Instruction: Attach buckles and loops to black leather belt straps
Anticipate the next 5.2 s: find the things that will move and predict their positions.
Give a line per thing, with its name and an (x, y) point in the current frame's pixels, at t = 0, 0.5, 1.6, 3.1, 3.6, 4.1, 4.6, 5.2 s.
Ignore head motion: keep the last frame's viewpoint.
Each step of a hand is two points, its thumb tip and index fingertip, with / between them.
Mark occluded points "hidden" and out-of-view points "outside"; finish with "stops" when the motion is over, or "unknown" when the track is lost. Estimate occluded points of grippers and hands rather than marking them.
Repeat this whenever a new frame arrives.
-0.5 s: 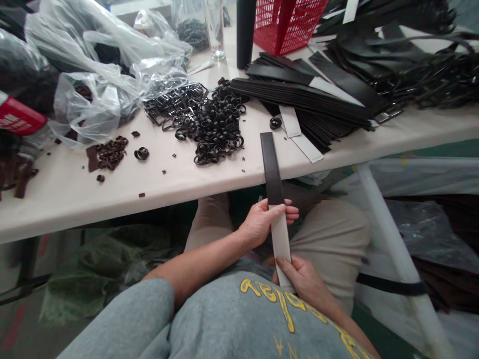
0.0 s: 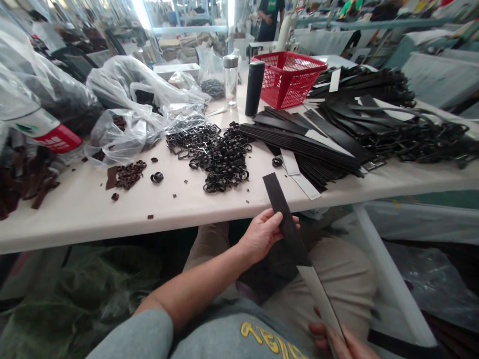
black leather belt strap with white backing: (304, 263) (338, 303) (308, 312) (295, 297) (303, 301) (301, 301) (330, 315) (322, 314)
black keeper loop: (278, 163) (278, 163) (278, 163) (278, 163) (268, 149) (263, 151) (285, 259) (290, 272)
black keeper loop: (278, 160) (278, 160) (278, 160) (278, 160) (273, 155) (267, 150) (268, 159) (268, 159)
left hand: (284, 214)/(288, 215) (278, 237)/(280, 251) (281, 279)/(284, 260) (281, 176)/(282, 177) (268, 150)/(265, 154) (262, 152)/(260, 156) (288, 255)/(269, 256) (297, 276)/(292, 262)

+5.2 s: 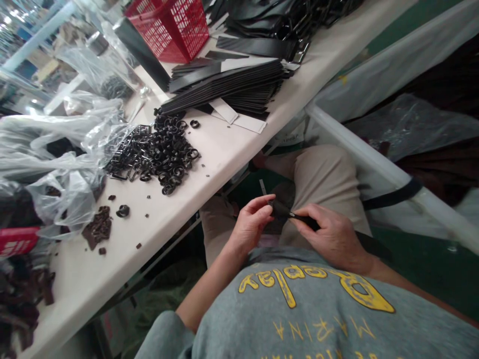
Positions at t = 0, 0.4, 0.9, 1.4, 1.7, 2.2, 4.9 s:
left hand: (273, 207)/(271, 197) (262, 200)/(261, 192) (268, 206)/(268, 204) (271, 210)/(267, 203) (274, 215)/(270, 206) (277, 218)/(271, 205) (147, 158)/(154, 155)
right hand: (294, 217)/(295, 219) (294, 219)/(294, 220) (294, 218)/(295, 220) (288, 220)/(284, 212) (291, 218)/(285, 217) (293, 219)/(288, 219) unknown

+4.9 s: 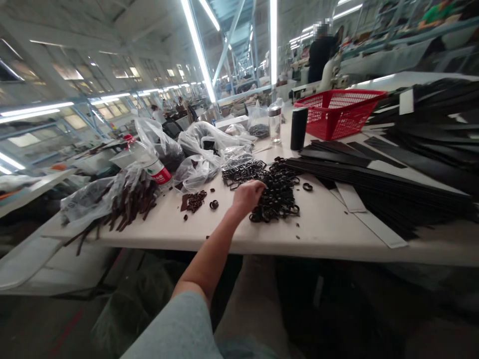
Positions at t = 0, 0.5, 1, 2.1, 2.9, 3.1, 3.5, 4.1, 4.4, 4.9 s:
metal belt buckle: hidden hidden (266, 212) outside outside outside outside (380, 357) outside outside
left hand: (261, 189)/(265, 189) (235, 189)/(237, 189) (268, 213)/(267, 211) (376, 353)/(367, 346) outside outside outside outside/(370, 356) outside outside

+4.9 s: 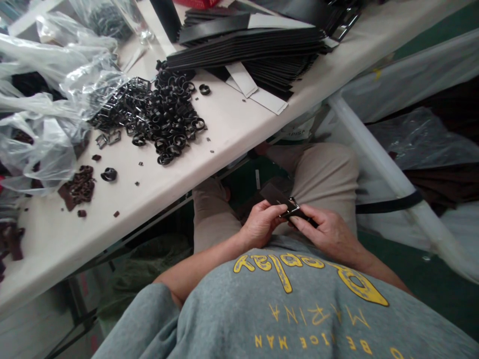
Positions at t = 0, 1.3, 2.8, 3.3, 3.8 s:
black leather belt strap with white backing: (305, 217) (304, 213) (360, 190) (346, 193) (359, 189)
black keeper loop: hidden hidden hidden (330, 206) (344, 205)
metal belt buckle: (293, 205) (290, 206) (318, 235) (309, 230) (323, 232)
left hand: (290, 207)/(286, 206) (294, 205)/(297, 200) (318, 234)/(309, 239) (310, 236)/(304, 241) (333, 235)/(315, 236)
right hand: (292, 219)/(291, 225) (295, 214)/(293, 221) (356, 209)/(349, 208) (352, 214)/(336, 204) (314, 246)/(303, 222)

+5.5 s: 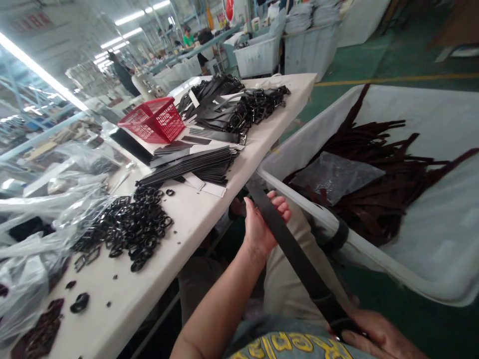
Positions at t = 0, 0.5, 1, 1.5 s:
black leather belt strap with white backing: (293, 251) (283, 256) (295, 260) (308, 245)
left hand: (245, 197)/(273, 194) (236, 197)/(251, 201) (255, 220)/(272, 213) (285, 276)/(290, 252)

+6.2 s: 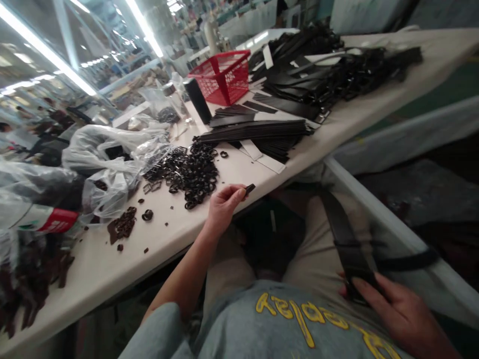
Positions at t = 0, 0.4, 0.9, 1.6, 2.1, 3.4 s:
black leather belt strap with white backing: hidden (332, 220) (333, 223) (321, 235) (323, 231) (311, 227)
black keeper loop: hidden (335, 234) (331, 234) (320, 242) (324, 239) (319, 245)
metal belt buckle: hidden (341, 283) (337, 281) (329, 276) (334, 272) (337, 294)
black keeper loop: (249, 188) (332, 244) (342, 253) (334, 266) (325, 263) (326, 257)
left hand: (245, 189)/(245, 193) (330, 248)/(321, 255) (343, 259)/(334, 249) (338, 270)/(333, 271) (334, 276)/(338, 271) (316, 230)/(335, 242)

